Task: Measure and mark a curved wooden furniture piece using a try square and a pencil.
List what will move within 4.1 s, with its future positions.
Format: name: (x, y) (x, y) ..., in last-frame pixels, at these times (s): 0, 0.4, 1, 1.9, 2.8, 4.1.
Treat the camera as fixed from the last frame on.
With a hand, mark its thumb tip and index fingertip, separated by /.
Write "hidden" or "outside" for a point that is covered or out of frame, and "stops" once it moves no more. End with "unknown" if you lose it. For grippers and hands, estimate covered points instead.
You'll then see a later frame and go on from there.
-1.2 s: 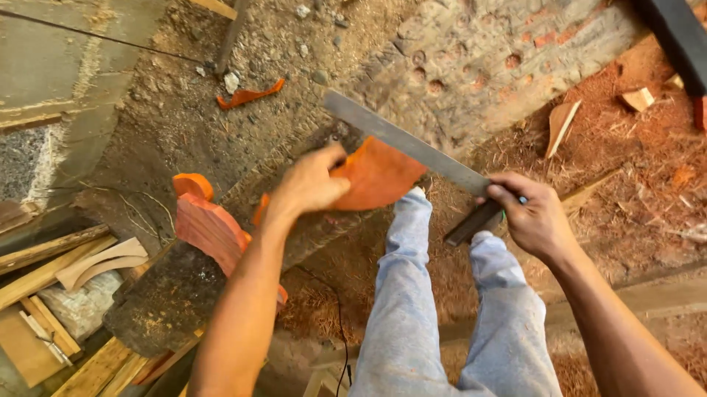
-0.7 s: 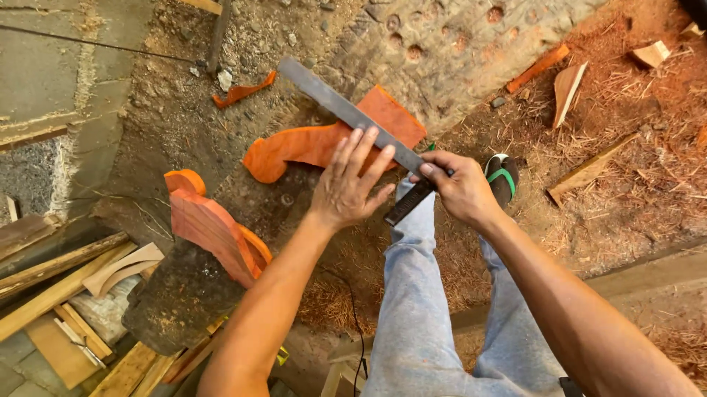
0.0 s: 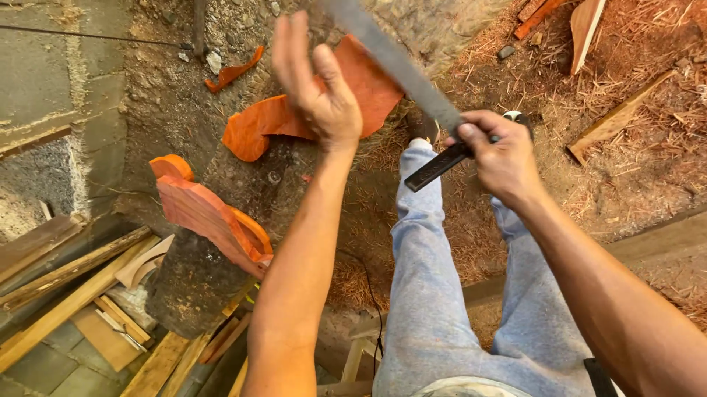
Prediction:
metal try square with black handle: (411, 84) (350, 79) (350, 74) (339, 72) (387, 103) (375, 102)
curved orange wooden furniture leg: (313, 108) (322, 105) (317, 103) (313, 102) (334, 130) (329, 132)
dark pencil with blue end: (492, 138) (438, 131) (438, 131) (437, 124) (471, 148) (399, 74)
left hand: (337, 56)/(325, 29) (387, 137)/(378, 101) (380, 128)/(379, 99) (377, 123)/(376, 97) (391, 148)/(395, 119) (389, 144)/(391, 117)
right hand: (465, 126)/(455, 121) (413, 123)/(405, 112) (412, 122)/(403, 106) (412, 119)/(401, 104) (445, 144)/(441, 140) (377, 60)/(378, 46)

